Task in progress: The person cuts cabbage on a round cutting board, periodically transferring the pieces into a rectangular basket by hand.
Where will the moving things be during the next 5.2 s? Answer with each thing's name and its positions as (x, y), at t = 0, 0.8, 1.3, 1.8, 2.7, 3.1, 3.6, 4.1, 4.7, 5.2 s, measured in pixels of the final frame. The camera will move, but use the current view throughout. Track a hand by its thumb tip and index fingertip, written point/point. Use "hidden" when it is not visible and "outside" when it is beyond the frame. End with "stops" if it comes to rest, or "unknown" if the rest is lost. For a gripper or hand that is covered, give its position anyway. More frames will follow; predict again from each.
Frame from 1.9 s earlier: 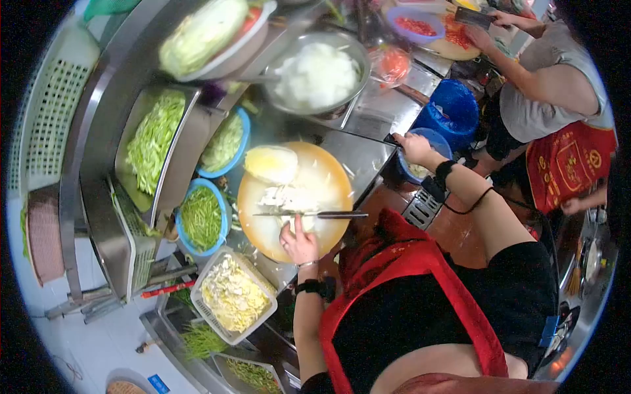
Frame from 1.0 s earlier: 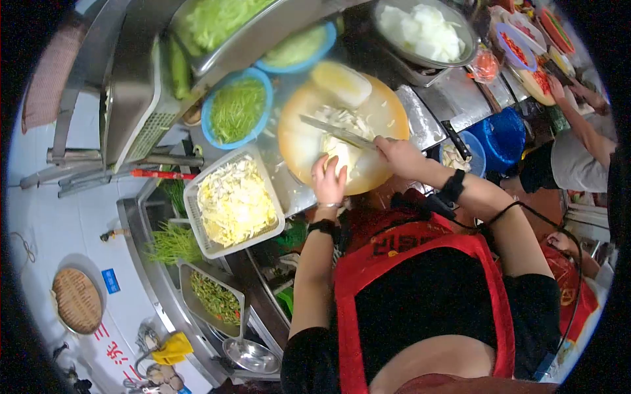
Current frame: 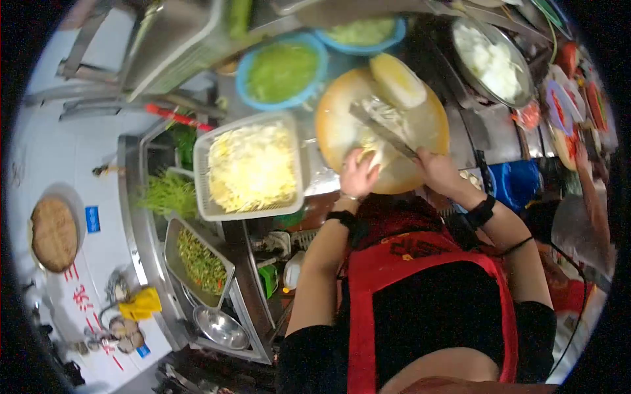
cleaver with dark handle: (383, 131) (379, 129) (368, 131) (367, 131) (362, 141) (360, 147) (407, 138) (418, 155) (363, 145) (350, 124)
partly sliced napa cabbage half: (375, 146) (375, 147) (372, 152) (369, 150) (366, 151) (367, 147) (372, 143) (394, 129) (319, 120) (257, 158)
left hand: (378, 166)/(372, 153) (376, 159)/(369, 147) (371, 162)/(369, 149) (369, 161)/(364, 150) (364, 168)/(358, 160) (363, 168)/(356, 162) (377, 161)/(353, 144) (404, 139)/(390, 114) (334, 127)/(307, 107) (279, 159)/(260, 137)
right hand: (419, 160)/(421, 153) (408, 162)/(412, 158) (394, 159)/(396, 153) (398, 160)/(401, 154) (389, 163)/(390, 157) (391, 167)/(389, 156) (438, 174)/(437, 163) (428, 179)/(432, 175) (388, 170)/(390, 161) (389, 155)/(385, 142)

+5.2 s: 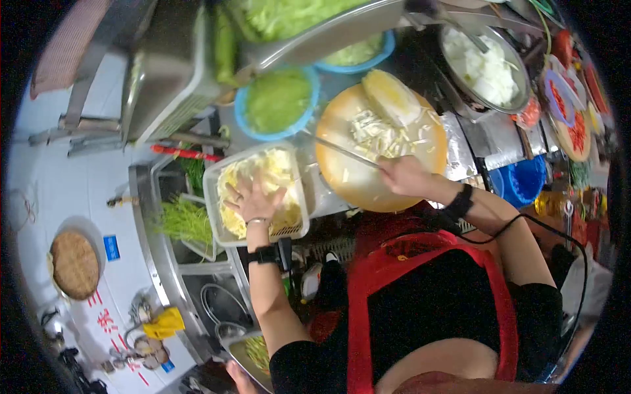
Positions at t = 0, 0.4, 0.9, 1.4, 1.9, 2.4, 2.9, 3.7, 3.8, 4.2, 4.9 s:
cleaver with dark handle: (345, 152) (456, 163) (424, 166) (387, 175) (252, 191) (376, 191) (402, 148) (387, 142) (372, 131) (427, 127) (561, 198)
pale yellow napa cabbage half: (391, 98) (391, 98) (391, 98) (391, 98) (391, 98) (396, 101) (376, 100) (364, 155) (363, 154) (366, 160) (372, 162)
white cabbage root end: hidden hidden hidden hidden hidden hidden hidden hidden hidden (393, 125) (472, 217)
bunch of cabbage shreds: (380, 134) (389, 141) (393, 154) (374, 155) (248, 199) hidden hidden hidden hidden hidden hidden
left hand: (282, 190)/(262, 170) (383, 133)/(371, 106) (400, 188)/(395, 149) (377, 154)/(369, 139) (232, 196)/(220, 189) (383, 115)/(411, 95) (377, 123)/(384, 80) (365, 178)/(359, 154) (362, 171)/(356, 147) (360, 157)/(341, 130) (470, 224)/(466, 210)
right hand: (385, 178)/(381, 165) (465, 189)/(468, 186) (437, 202)/(438, 195) (395, 207)/(393, 200) (280, 211)/(282, 204) (418, 211)/(412, 201) (424, 180)/(426, 175) (419, 177)/(419, 169) (400, 164)/(401, 156) (446, 167)/(450, 162) (544, 224)/(545, 220)

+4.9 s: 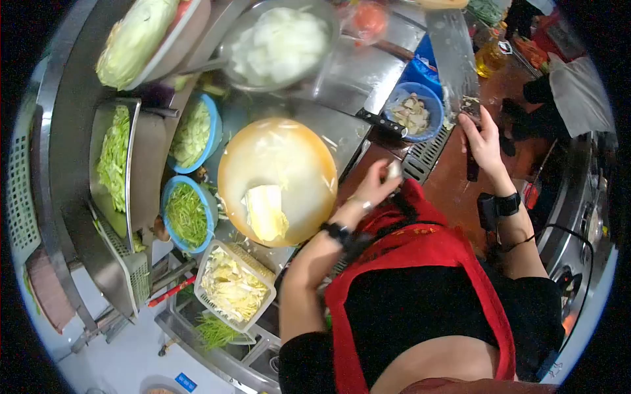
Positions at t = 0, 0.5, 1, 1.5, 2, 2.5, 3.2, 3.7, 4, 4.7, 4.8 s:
cleaver with dark handle: (456, 69) (331, 132) (256, 188) (259, 185) (258, 188) (250, 191) (250, 190) (253, 191) (257, 194) (255, 199) (255, 201)
left hand: (395, 179)/(386, 167) (290, 193)/(281, 186) (278, 215)/(250, 215) (284, 212)/(256, 210) (287, 214)/(260, 213) (284, 213)/(256, 214) (279, 221)/(260, 218) (273, 224)/(260, 216) (273, 221)/(257, 218) (273, 223)/(264, 221) (272, 225)/(265, 222)
right hand: (461, 117)/(460, 109) (379, 156)/(383, 149) (298, 190)/(292, 183) (291, 188)/(294, 177) (297, 191)/(296, 183) (286, 189)/(285, 181) (285, 189)/(287, 181) (285, 190)/(289, 179) (287, 197)/(290, 187) stops

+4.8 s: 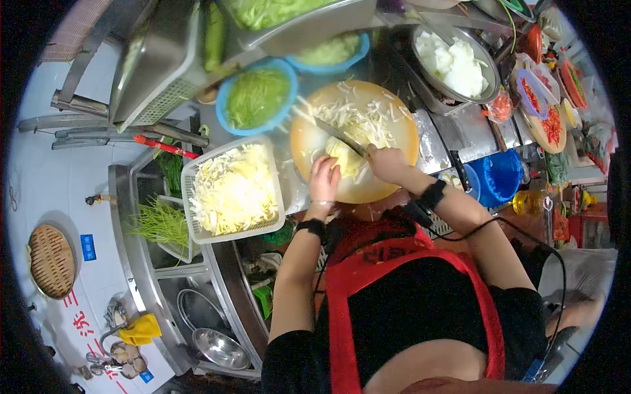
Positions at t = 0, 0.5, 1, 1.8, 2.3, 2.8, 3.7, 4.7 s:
cleaver with dark handle: (342, 138) (334, 144) (327, 147) (384, 143) (365, 139) (215, 190) (417, 154) (312, 175)
pale yellow napa cabbage half: (345, 156) (345, 160) (341, 157) (361, 145) (345, 140) (198, 194) (236, 186) hidden
bunch of yellow and white cabbage shreds: hidden hidden hidden hidden (362, 145) (362, 145) (362, 145) (282, 145)
left hand: (338, 168)/(334, 160) (338, 168)/(332, 166) (332, 170)/(327, 165) (369, 163)/(351, 130) (358, 151)/(334, 124) (211, 200)/(187, 194) (349, 127)/(330, 102) (293, 152)/(270, 140)
right hand: (368, 158)/(374, 154) (365, 168)/(367, 162) (361, 169)/(362, 162) (409, 169)/(411, 165) (387, 170)/(390, 161) (235, 194)/(231, 185) (420, 189)/(420, 183) (314, 200)/(311, 187)

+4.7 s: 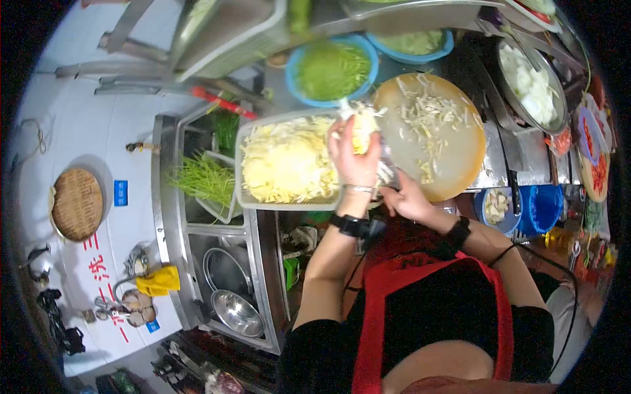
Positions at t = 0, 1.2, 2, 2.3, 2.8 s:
cleaver with dark handle: (385, 163) (441, 101) (469, 152) (445, 160) (362, 156)
bunch of yellow and white cabbage shreds: (362, 126) (304, 154) hidden hidden hidden
bunch of white cabbage shreds: (429, 120) (414, 123) (428, 147) (429, 137) (335, 125)
left hand: (374, 136)/(354, 119) (413, 120)/(391, 98) (436, 159)/(429, 124) (445, 142)/(435, 122) (344, 129)/(324, 115)
right hand: (382, 189)/(381, 175) (464, 139)/(462, 127) (474, 186)/(472, 183) (447, 184)/(445, 180) (374, 177)/(371, 173)

